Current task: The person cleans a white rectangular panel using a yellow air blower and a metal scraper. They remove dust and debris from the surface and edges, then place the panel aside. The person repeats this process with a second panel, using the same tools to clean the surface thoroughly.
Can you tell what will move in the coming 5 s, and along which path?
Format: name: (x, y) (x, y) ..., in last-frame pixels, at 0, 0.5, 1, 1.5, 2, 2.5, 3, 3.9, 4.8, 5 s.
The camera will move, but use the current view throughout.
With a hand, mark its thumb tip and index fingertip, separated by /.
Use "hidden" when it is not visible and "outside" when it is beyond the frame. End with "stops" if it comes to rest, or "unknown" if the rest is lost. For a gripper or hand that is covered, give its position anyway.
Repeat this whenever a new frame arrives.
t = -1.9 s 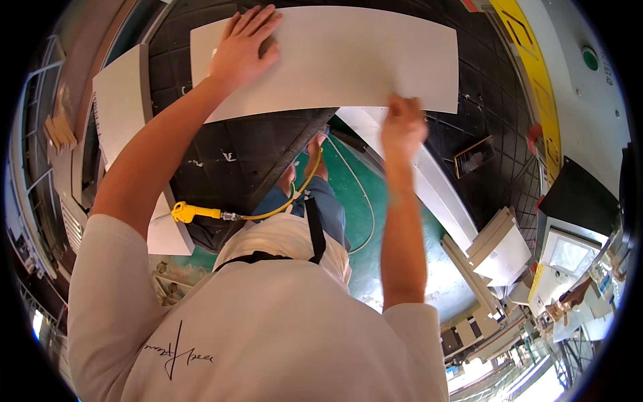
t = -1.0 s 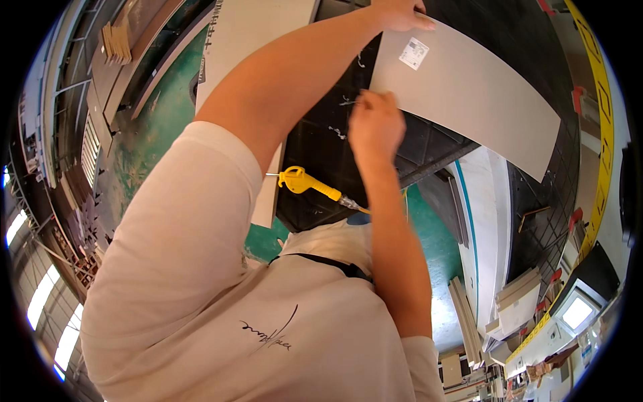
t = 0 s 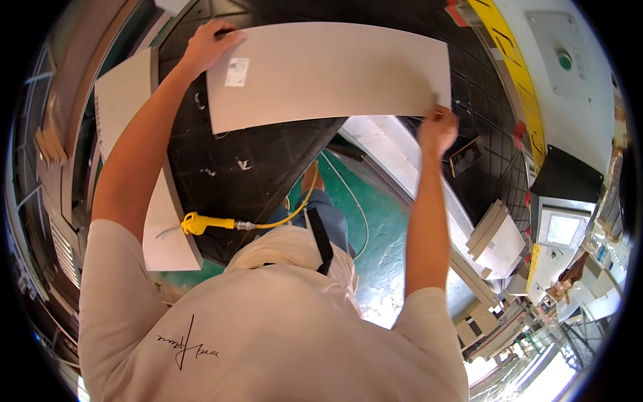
white rectangular panel with label: (332, 70) (326, 68) (332, 66) (345, 86) (345, 90) (355, 94) stops
flat metal scraper blade: (435, 102) (371, 109) (390, 92) (403, 181) (388, 218) (395, 252) (359, 234) (332, 242) (583, 202) (621, 186)
left hand: (239, 36)/(232, 28) (227, 39)/(218, 35) (242, 88)/(221, 84) (275, 111)/(255, 105) (268, 108)/(258, 107) (287, 112)/(278, 103) (361, 233)/(355, 239) (336, 234)/(330, 242) (316, 208)/(313, 219) (294, 200)/(294, 205)
right hand: (433, 106)/(435, 108) (371, 107)/(369, 105) (394, 90)/(393, 81) (406, 176)/(408, 161) (393, 220)/(394, 219) (380, 249)/(380, 258) (371, 256)/(384, 248) (341, 254)/(342, 251) (501, 213)/(505, 217) (618, 195)/(622, 188)

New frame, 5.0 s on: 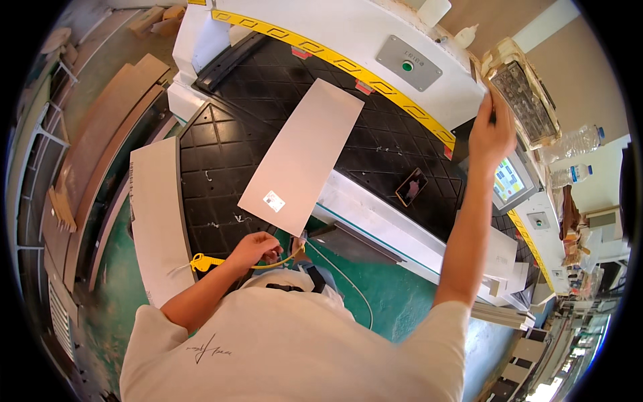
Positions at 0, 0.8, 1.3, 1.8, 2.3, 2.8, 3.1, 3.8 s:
white rectangular panel with label: (303, 153) (303, 153) (309, 157) (308, 150) (292, 143) (267, 146) (280, 150) (294, 142)
yellow air blower gun: (206, 262) (240, 267) (365, 293) (414, 288) (411, 305) (407, 228) (414, 241) (381, 300)
left hand: (276, 238)/(277, 245) (237, 268)/(241, 261) (280, 204)/(274, 179) (303, 202)/(307, 168) (251, 192)/(265, 152) (233, 192)/(245, 155) (270, 191)/(272, 152) (323, 174)/(311, 147)
right hand: (489, 95)/(491, 88) (304, 227)/(299, 194) (349, 317)/(350, 303) (393, 298)/(390, 290) (394, 316)/(389, 309) (392, 232)/(386, 234) (399, 244)/(393, 244) (368, 312)/(363, 301)

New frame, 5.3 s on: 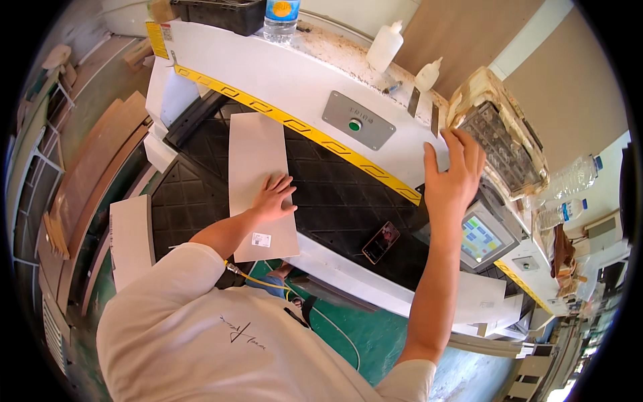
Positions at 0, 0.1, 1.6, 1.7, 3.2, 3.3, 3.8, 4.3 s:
flat metal scraper blade: (413, 103) (413, 103) (388, 315) (393, 311) (344, 312) (353, 315) (366, 316) (325, 265)
left hand: (294, 206)/(293, 185) (294, 207)/(294, 186) (383, 302)/(386, 291) (385, 303)/(390, 291) (320, 300)/(317, 297) (308, 286)/(305, 284) (292, 272)/(296, 269) (318, 248)/(324, 252)
right hand: (431, 152)/(441, 141) (427, 140)/(438, 125) (395, 305)/(401, 295) (392, 303)/(400, 294) (338, 313)/(344, 305) (348, 313)/(356, 306) (356, 308)/(375, 303) (319, 263)/(328, 260)

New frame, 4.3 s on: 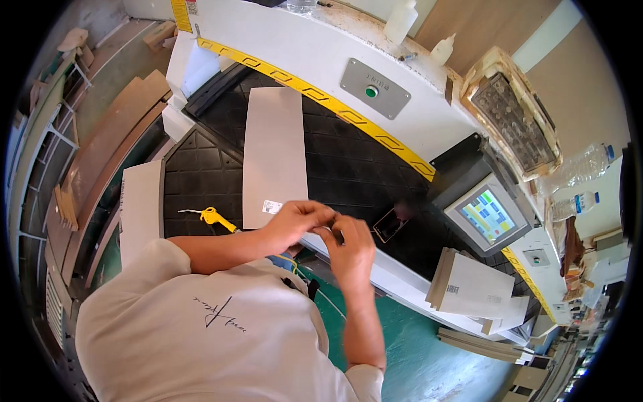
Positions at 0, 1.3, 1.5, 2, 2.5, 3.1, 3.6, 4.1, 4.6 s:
long metal blade with hole: (449, 90) (372, 301) (369, 313) (367, 316) (365, 317) (365, 311) (365, 305) (364, 296) (360, 290)
left hand: (328, 212)/(334, 218) (364, 310)/(373, 307) (364, 325)/(369, 320) (363, 328)/(362, 324) (361, 328)/(359, 324) (359, 325)/(358, 319) (364, 320)/(363, 317) (353, 304)/(352, 302) (352, 302)/(363, 291)
right hand: (328, 226)/(337, 223) (373, 317)/(369, 312) (370, 327)/(366, 322) (365, 331)/(361, 324) (363, 332)/(359, 325) unknown

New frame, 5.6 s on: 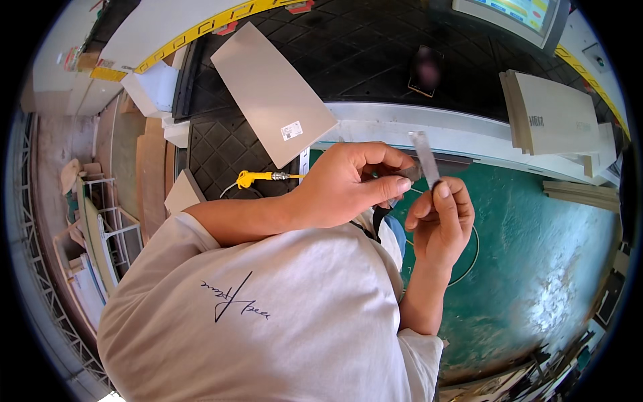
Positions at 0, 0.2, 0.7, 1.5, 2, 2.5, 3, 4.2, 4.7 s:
flat metal scraper blade: (412, 172) (420, 171) (423, 174) (421, 168) hidden hidden hidden (351, 184) (307, 147)
long metal blade with hole: (426, 160) (405, 167) (412, 168) (410, 163) (409, 160) (411, 162) (404, 154) (412, 84) outside
left hand: (404, 184)/(411, 171) (405, 186)/(414, 174) (405, 188)/(413, 180) (404, 180)/(416, 170) (404, 184)/(410, 178) (407, 186)/(414, 180) (404, 179)/(409, 174) (355, 168)/(357, 162) (308, 126)/(307, 117)
right hand: (443, 183)/(434, 185) (431, 186)/(420, 190) (430, 191)/(418, 196) unknown

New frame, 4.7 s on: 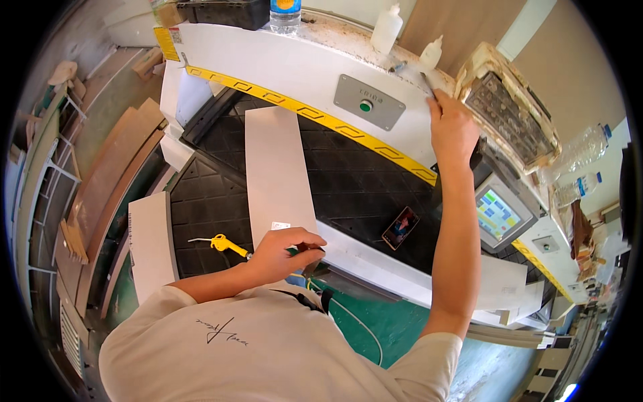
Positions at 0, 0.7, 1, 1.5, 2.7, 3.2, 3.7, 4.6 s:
flat metal scraper blade: (312, 267) (396, 286) (498, 258) (532, 161) hidden (530, 166) (524, 170) (521, 178)
left hand: (320, 254)/(321, 247) (365, 248)/(363, 252) (357, 285)/(350, 282) (363, 242)/(369, 233) unknown
right hand: (431, 100)/(439, 90) (393, 283)/(389, 279) (492, 258)/(493, 244) (522, 145)/(528, 140) unknown

